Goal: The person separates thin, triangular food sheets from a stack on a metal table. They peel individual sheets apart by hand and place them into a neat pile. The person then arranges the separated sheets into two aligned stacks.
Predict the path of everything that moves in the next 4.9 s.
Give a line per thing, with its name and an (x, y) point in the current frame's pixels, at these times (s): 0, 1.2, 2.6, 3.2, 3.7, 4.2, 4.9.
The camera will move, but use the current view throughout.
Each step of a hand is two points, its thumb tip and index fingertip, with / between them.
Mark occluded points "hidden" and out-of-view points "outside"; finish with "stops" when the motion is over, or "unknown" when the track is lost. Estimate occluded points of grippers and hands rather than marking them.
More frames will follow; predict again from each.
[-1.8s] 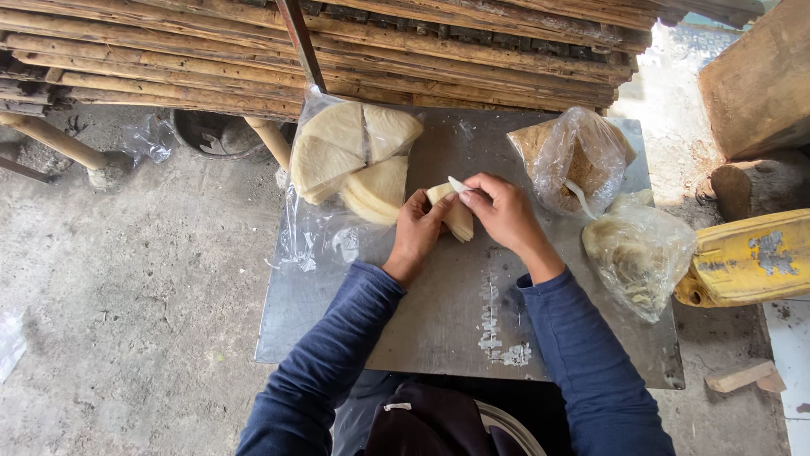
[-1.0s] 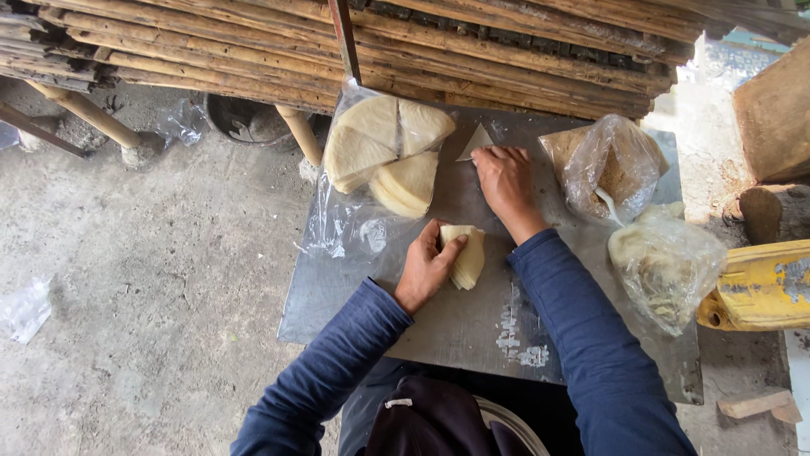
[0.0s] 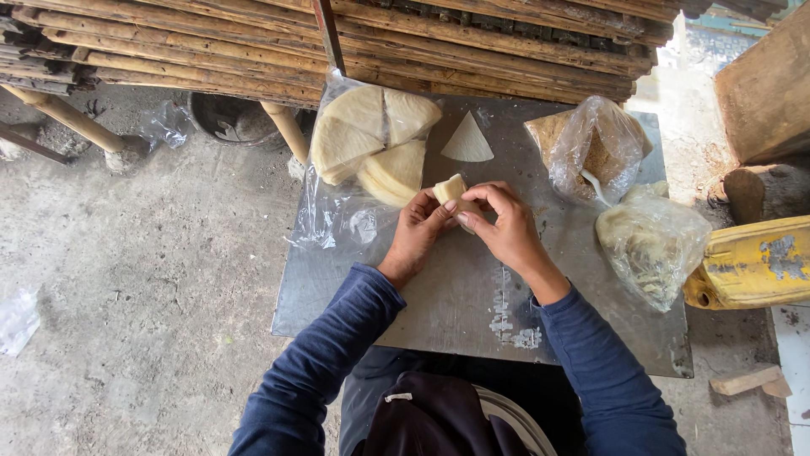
bundle of triangular pastry sheets: (453, 196) (457, 211) (458, 212) (462, 199) (459, 202) (458, 203) (455, 209)
thin triangular pastry sheet: hidden (525, 110) (464, 135) (462, 145) stops
right hand: (461, 213)/(467, 193) (522, 113)/(527, 103) (464, 154)/(462, 145) (473, 180)/(472, 167) (470, 196)/(470, 188) (469, 200)/(471, 191) (463, 204)/(469, 198)

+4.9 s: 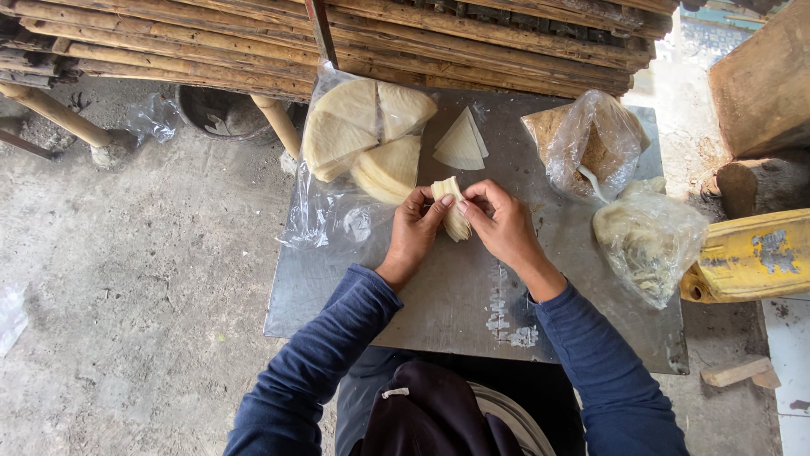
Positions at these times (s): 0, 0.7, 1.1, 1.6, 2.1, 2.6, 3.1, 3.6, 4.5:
thin triangular pastry sheet: hidden (462, 192) (484, 180) (462, 140) (458, 144) (460, 144) (456, 152) (456, 152) hidden
thin triangular pastry sheet: hidden hidden hidden hidden hidden hidden hidden (467, 186) (457, 149)
right hand: (460, 203)/(466, 197) (463, 199)/(468, 196) (498, 171)/(498, 163) (470, 156)/(464, 146) (454, 176)/(450, 160) (455, 178)/(451, 164) (458, 203)/(461, 185) (470, 193)/(465, 188) (460, 175)/(454, 160)

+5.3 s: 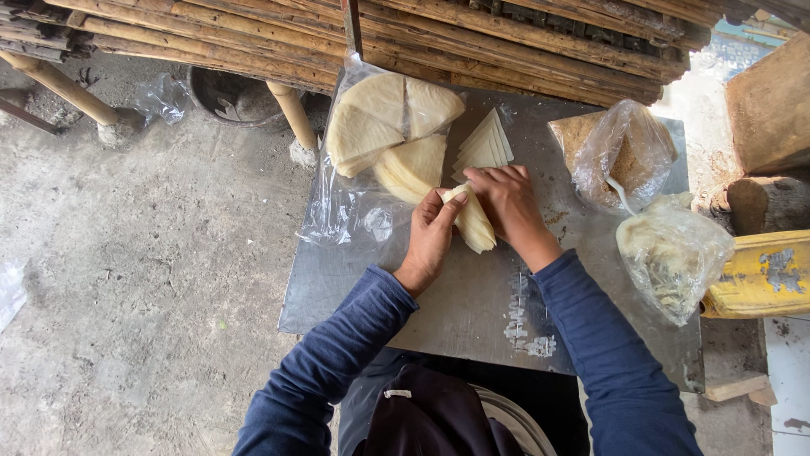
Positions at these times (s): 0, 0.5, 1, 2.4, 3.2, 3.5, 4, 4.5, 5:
bundle of triangular pastry sheets: (472, 219) (476, 215) (436, 199) (450, 208) (458, 209) (469, 206) (474, 208) (469, 212) (466, 209)
thin triangular pastry sheet: hidden hidden (483, 208) (477, 167) (481, 167) (481, 167) (481, 167) (481, 167) hidden
left hand: (461, 197)/(462, 200) (465, 198)/(469, 199) (418, 187)/(419, 183) (441, 194)/(436, 192) (446, 193)/(444, 193) (460, 198)/(462, 191) (466, 202)/(465, 192) (467, 200)/(463, 195) (460, 197)/(456, 190)
right hand: (482, 190)/(468, 166) (482, 214)/(483, 195) (506, 203)/(520, 193) (473, 191)/(469, 172) (492, 184)/(489, 171) (476, 219)/(484, 193) (483, 205)/(486, 190) (486, 200)/(487, 196) (500, 183)/(499, 182)

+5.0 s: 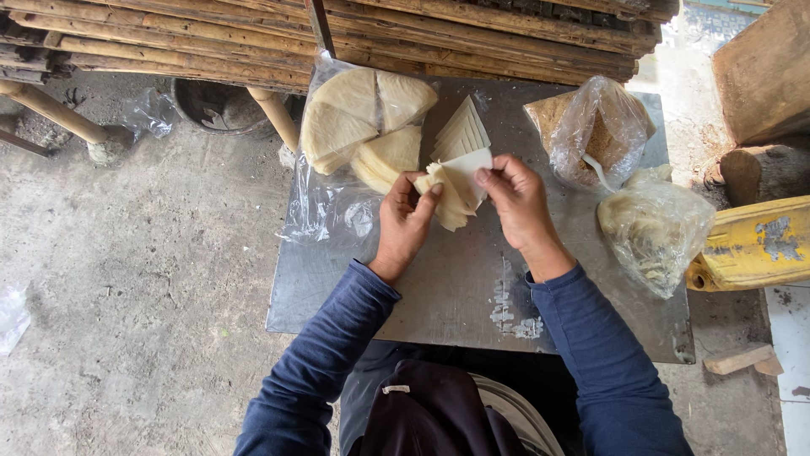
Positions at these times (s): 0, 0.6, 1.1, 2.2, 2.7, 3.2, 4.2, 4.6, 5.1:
bundle of triangular pastry sheets: (445, 199) (411, 184) (412, 185) (437, 190) (438, 194) (440, 198) (414, 188) (416, 189) (422, 190)
thin triangular pastry sheet: (468, 175) (452, 164) (451, 167) (454, 162) (454, 162) hidden hidden hidden hidden
left hand: (438, 188)/(434, 181) (395, 174)/(391, 169) (397, 175)/(395, 168) (429, 184)/(429, 177) (430, 183)/(432, 178) (430, 184)/(431, 182) (395, 174)/(397, 171) (395, 175)/(397, 171) (405, 178)/(405, 173)
right hand: (477, 171)/(477, 170) (458, 189)/(454, 179) (445, 197)/(443, 184) (444, 206)/(451, 181) (448, 203)/(449, 184) (463, 183)/(460, 184) (446, 205)/(441, 191) (445, 209)/(440, 200) (463, 182)/(462, 173)

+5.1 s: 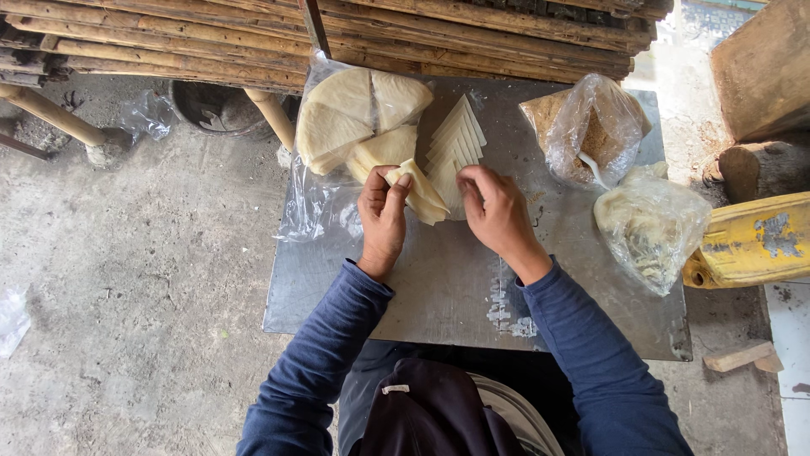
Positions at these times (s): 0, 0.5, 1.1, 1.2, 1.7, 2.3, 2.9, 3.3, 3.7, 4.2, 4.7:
bundle of triangular pastry sheets: (421, 191) (439, 201) (434, 201) (434, 202) (437, 203) (409, 189) (401, 187) (402, 187) (410, 188) (434, 199) (433, 199)
thin triangular pastry sheet: hidden hidden (447, 189) (447, 189) (449, 194) (501, 157) (446, 185) (446, 188) (442, 187) hidden hidden
left hand: (405, 180)/(405, 174) (430, 185)/(429, 183) (437, 192)/(430, 182) (437, 191)/(430, 182) (437, 194)/(429, 183) (393, 175)/(390, 166) (381, 173)/(377, 165) (383, 172)/(379, 165) (394, 174)/(389, 168) (431, 191)/(424, 179) (431, 189)/(425, 177)
right hand: (462, 183)/(462, 174) (453, 190)/(450, 183) (454, 198)/(451, 196) (457, 196)/(452, 195) (463, 195)/(457, 195) (508, 149)/(507, 150) (441, 216)/(435, 206) (437, 225)/(428, 214) (441, 205)/(443, 198) (447, 195)/(449, 189) (453, 193)/(446, 190)

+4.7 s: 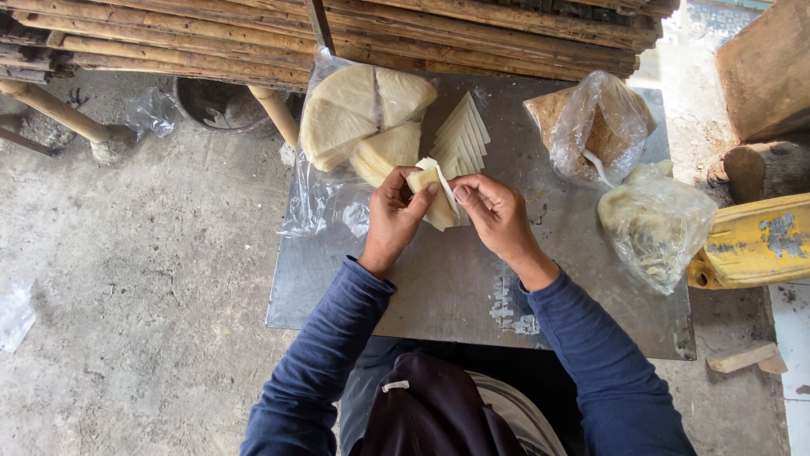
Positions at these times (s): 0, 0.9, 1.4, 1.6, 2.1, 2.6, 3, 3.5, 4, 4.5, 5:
bundle of triangular pastry sheets: (435, 196) (439, 200) (438, 203) (439, 203) (404, 181) (406, 181) (408, 181) (414, 182) (435, 194) (410, 179) (410, 179)
thin triangular pastry sheet: hidden hidden (456, 183) (458, 183) (494, 149) (449, 191) (446, 194) (443, 216) (443, 216) (443, 216) hidden
thin triangular pastry sheet: hidden hidden hidden hidden hidden hidden hidden hidden (450, 176) (479, 172) (439, 210)
left hand: (433, 187)/(427, 175) (439, 199)/(431, 184) (434, 192)/(428, 178) (435, 194)/(429, 181) (388, 171)/(382, 161) (389, 172)/(383, 162) (392, 173)/(387, 162) (399, 174)/(394, 163) (435, 188)/(430, 177) (400, 169)/(393, 163) (401, 171)/(393, 165)
right hand: (456, 191)/(449, 187) (461, 199)/(460, 196) (469, 185)/(462, 188) (461, 185)/(458, 185) (494, 164)/(496, 160) (440, 222)/(439, 210) (437, 225)/(434, 211) (452, 193)/(452, 188) (452, 191)/(449, 181) (475, 185)/(473, 175) (441, 241)/(435, 226)

